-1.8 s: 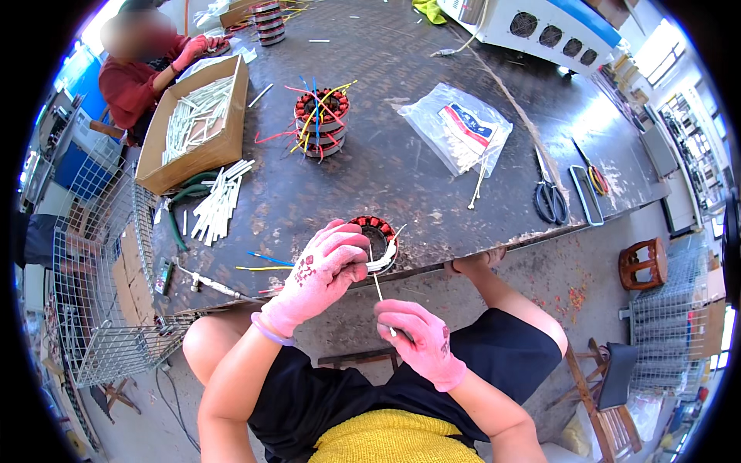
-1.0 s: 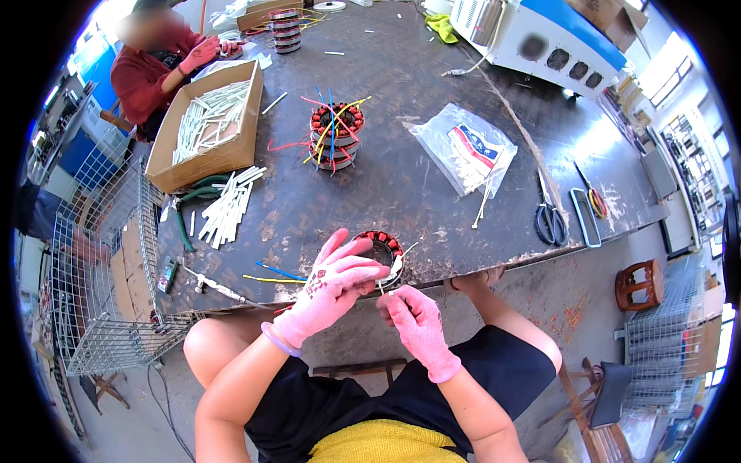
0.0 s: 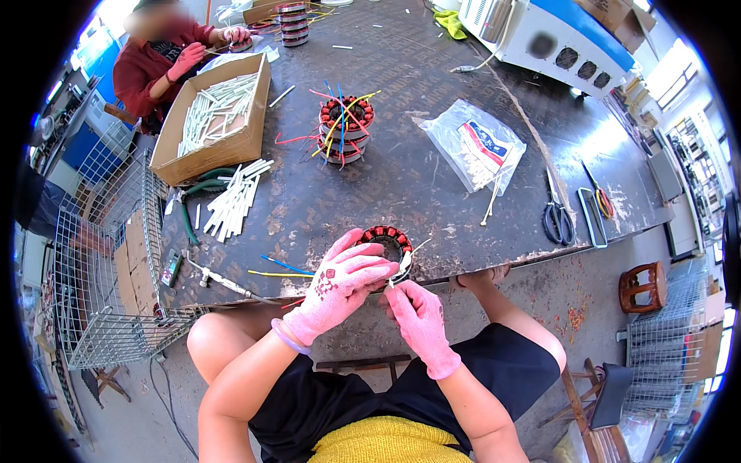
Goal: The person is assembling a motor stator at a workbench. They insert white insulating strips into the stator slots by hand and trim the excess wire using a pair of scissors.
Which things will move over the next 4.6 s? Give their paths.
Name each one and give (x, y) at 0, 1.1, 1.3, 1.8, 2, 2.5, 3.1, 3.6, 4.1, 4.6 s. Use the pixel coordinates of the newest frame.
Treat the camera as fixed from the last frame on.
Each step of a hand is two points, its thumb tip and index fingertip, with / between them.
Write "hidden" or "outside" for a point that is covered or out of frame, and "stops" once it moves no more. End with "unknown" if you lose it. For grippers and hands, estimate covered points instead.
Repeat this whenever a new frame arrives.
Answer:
white cable tie: (390, 284) (398, 298) (407, 282) (392, 231) (395, 224) (428, 267) (387, 218) (397, 239) stops
left hand: (376, 283)/(395, 268) (380, 279)/(395, 258) (378, 279)/(393, 259) (384, 283)/(392, 271) (387, 284)/(395, 268) (391, 288)/(400, 262) (400, 288)/(402, 263) (375, 285)/(389, 266) (368, 287)/(391, 262) (365, 283)/(391, 263)
right hand: (389, 289)/(383, 301) (404, 291)/(401, 276) (392, 288)/(391, 279) (396, 239)/(395, 240) (396, 236)/(395, 239) (417, 278)/(406, 274) (393, 230)/(385, 233) (491, 223)/(489, 213) (492, 246)/(491, 227) (485, 277)/(496, 238)

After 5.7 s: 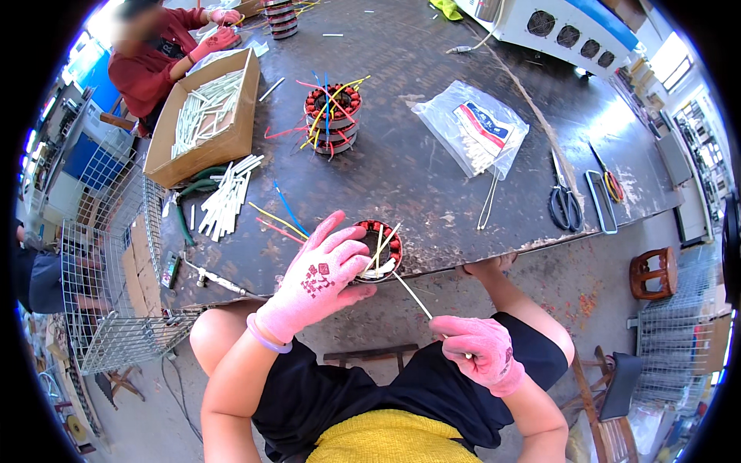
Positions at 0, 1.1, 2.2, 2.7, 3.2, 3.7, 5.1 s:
white cable tie: (419, 303) (399, 286) (395, 278) (394, 283) (390, 262) (390, 260) (409, 257)
left hand: (364, 287)/(368, 266) (372, 291)/(374, 256) (376, 292)/(396, 256) (376, 292)/(398, 256) (386, 281)/(389, 261) (390, 273)/(389, 260) (391, 282)/(382, 263)
right hand: (445, 360)/(447, 354) (397, 292)/(396, 278) (405, 284)/(396, 288) (404, 278)/(396, 287) (399, 267)/(399, 269) (394, 271)/(392, 257) (402, 255)/(401, 258)

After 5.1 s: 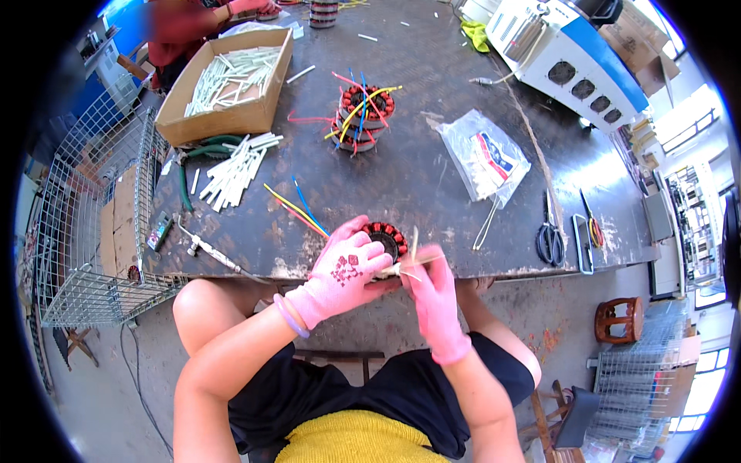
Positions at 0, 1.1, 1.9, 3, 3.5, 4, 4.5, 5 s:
motor stator with red coils and lead wires: (381, 249) (377, 248) (352, 257) stops
black-handled scissors: (549, 236) (543, 233) (427, 336) (382, 334) (376, 339) (370, 329) (365, 334) (359, 326)
left hand: (386, 285)/(382, 266) (377, 285)/(375, 265) (338, 296)/(305, 243) (316, 303)/(319, 288) (316, 295)/(317, 287) (316, 294)/(317, 287) (306, 295)/(307, 286) (311, 296)/(312, 293)
right hand: (406, 260)/(404, 264) (542, 242)/(552, 243) (456, 349)/(416, 366) (395, 336)/(388, 368) (389, 344)/(382, 373) (374, 330)/(372, 362) (375, 342)/(366, 368) (362, 331)/(354, 358)

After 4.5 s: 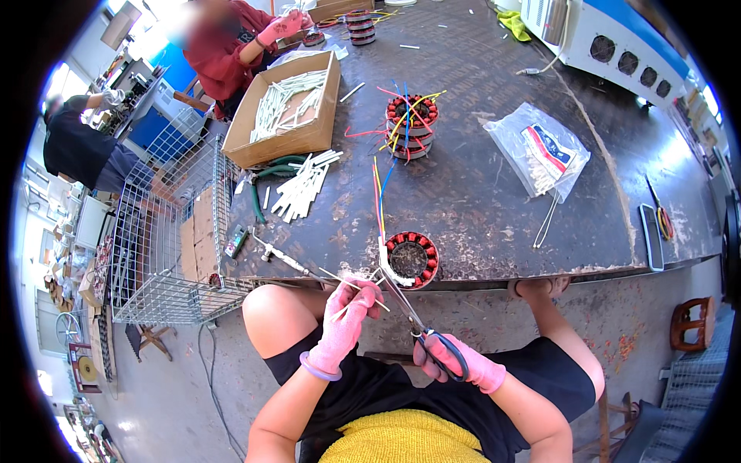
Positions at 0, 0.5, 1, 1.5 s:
black-handled scissors: (423, 333) (417, 325) (530, 313) (616, 224)
bunch of white cable tie tails: (357, 292) (359, 293) (333, 295) (196, 262)
left hand: (367, 294)/(370, 287) (372, 296)/(374, 293) (345, 302)/(348, 291) (207, 252)/(203, 245)
right hand: (430, 341)/(423, 366) (417, 329)/(412, 357) (521, 309)/(516, 312) (609, 222)/(616, 215)

